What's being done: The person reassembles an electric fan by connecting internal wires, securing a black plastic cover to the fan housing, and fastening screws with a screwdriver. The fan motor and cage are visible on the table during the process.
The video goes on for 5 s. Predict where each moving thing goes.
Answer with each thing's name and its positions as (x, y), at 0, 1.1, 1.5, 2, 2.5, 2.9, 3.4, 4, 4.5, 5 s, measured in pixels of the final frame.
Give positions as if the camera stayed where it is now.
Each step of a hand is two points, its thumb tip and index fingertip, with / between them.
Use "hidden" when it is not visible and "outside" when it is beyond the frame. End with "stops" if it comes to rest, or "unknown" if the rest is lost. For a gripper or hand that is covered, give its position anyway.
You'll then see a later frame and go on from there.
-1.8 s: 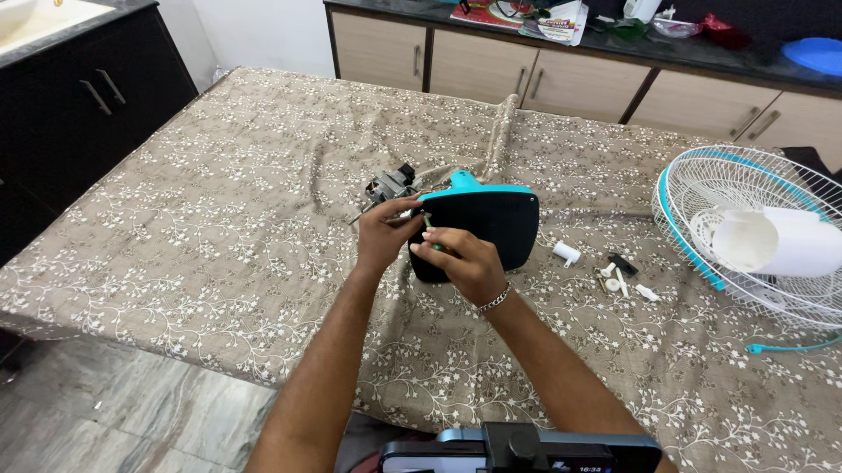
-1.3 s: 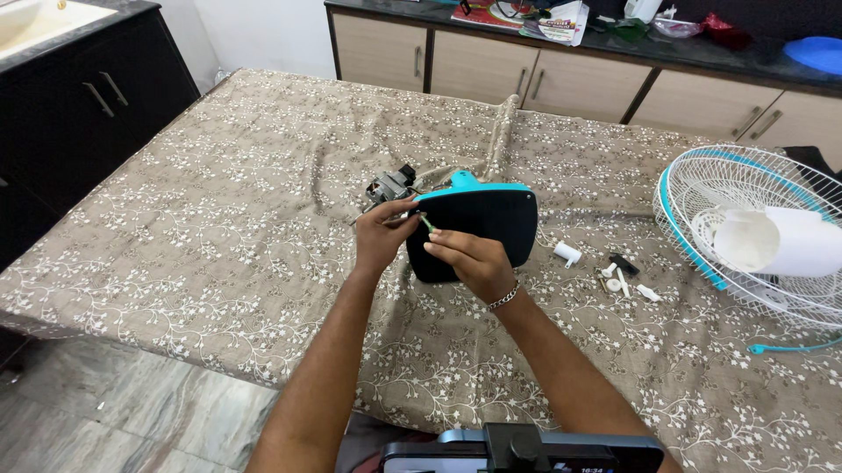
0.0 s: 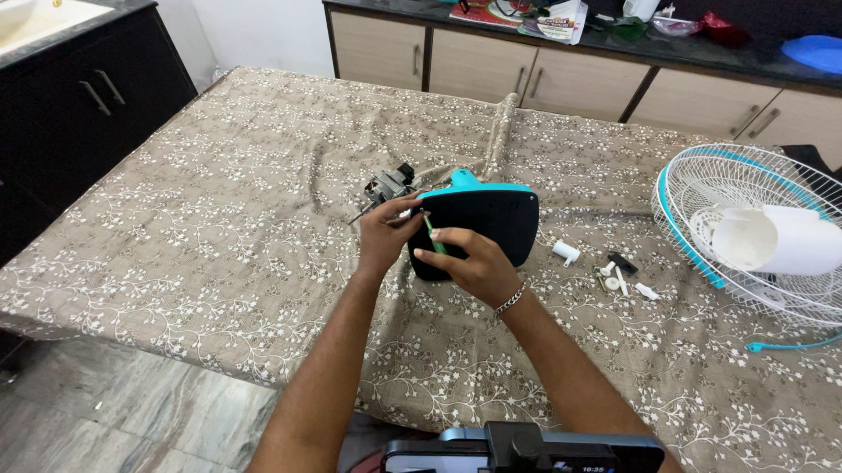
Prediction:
green-handled screwdriver: (435, 238) (424, 224) (427, 232) (427, 225) (442, 231) (437, 230) (437, 227) (442, 222) (438, 229) (432, 218)
right hand: (440, 256)/(416, 252) (427, 245)/(414, 236) (428, 248)/(414, 241) (432, 243)/(431, 237) (439, 241)/(450, 231) (441, 239)/(447, 236) (439, 233)/(443, 226) (437, 225)/(449, 226) (431, 236)/(438, 220) (446, 238)/(428, 210)

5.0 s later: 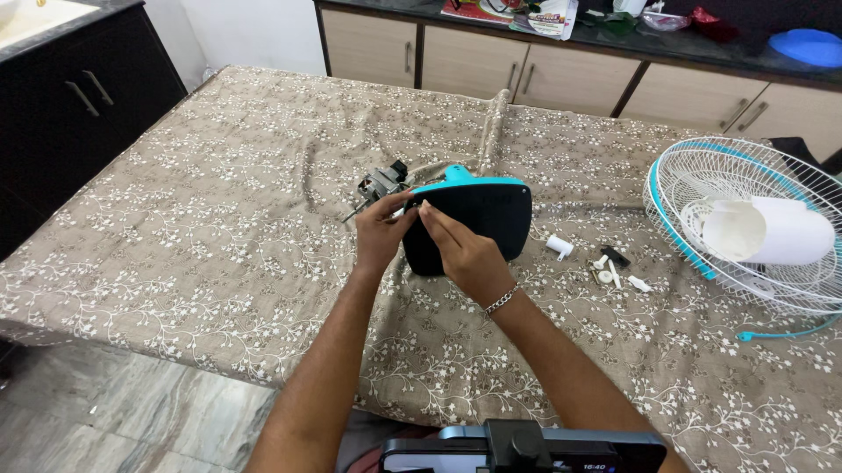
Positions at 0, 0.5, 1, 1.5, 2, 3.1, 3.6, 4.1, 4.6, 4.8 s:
right hand: (440, 235)/(422, 206) (439, 236)/(418, 221) (429, 246)/(417, 239) (434, 243)/(412, 231) (434, 242)/(413, 230) (418, 242)/(402, 232) (422, 249)/(421, 243) (419, 241)/(421, 238) (422, 238)/(416, 233) (424, 234)/(418, 225)

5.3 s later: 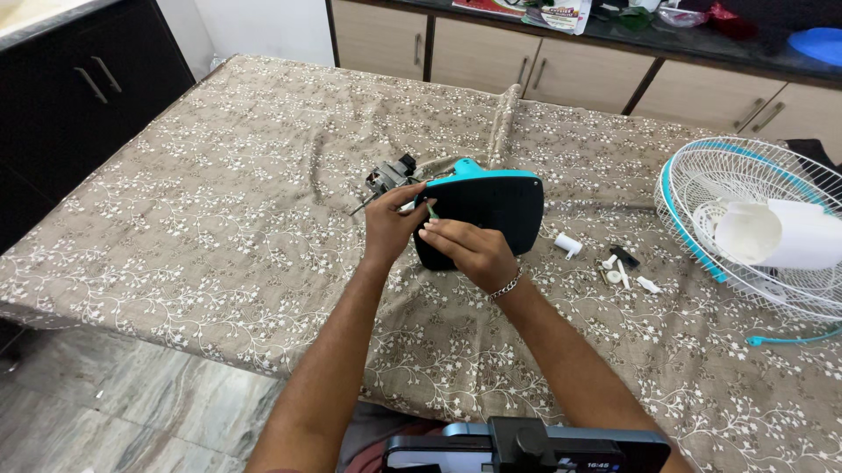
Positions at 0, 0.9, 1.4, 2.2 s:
green-handled screwdriver: (434, 218) (432, 216) (439, 222) (588, 253)
right hand: (438, 240)/(425, 231) (429, 235)/(431, 230) (430, 231)/(440, 218) (573, 249)/(572, 246)

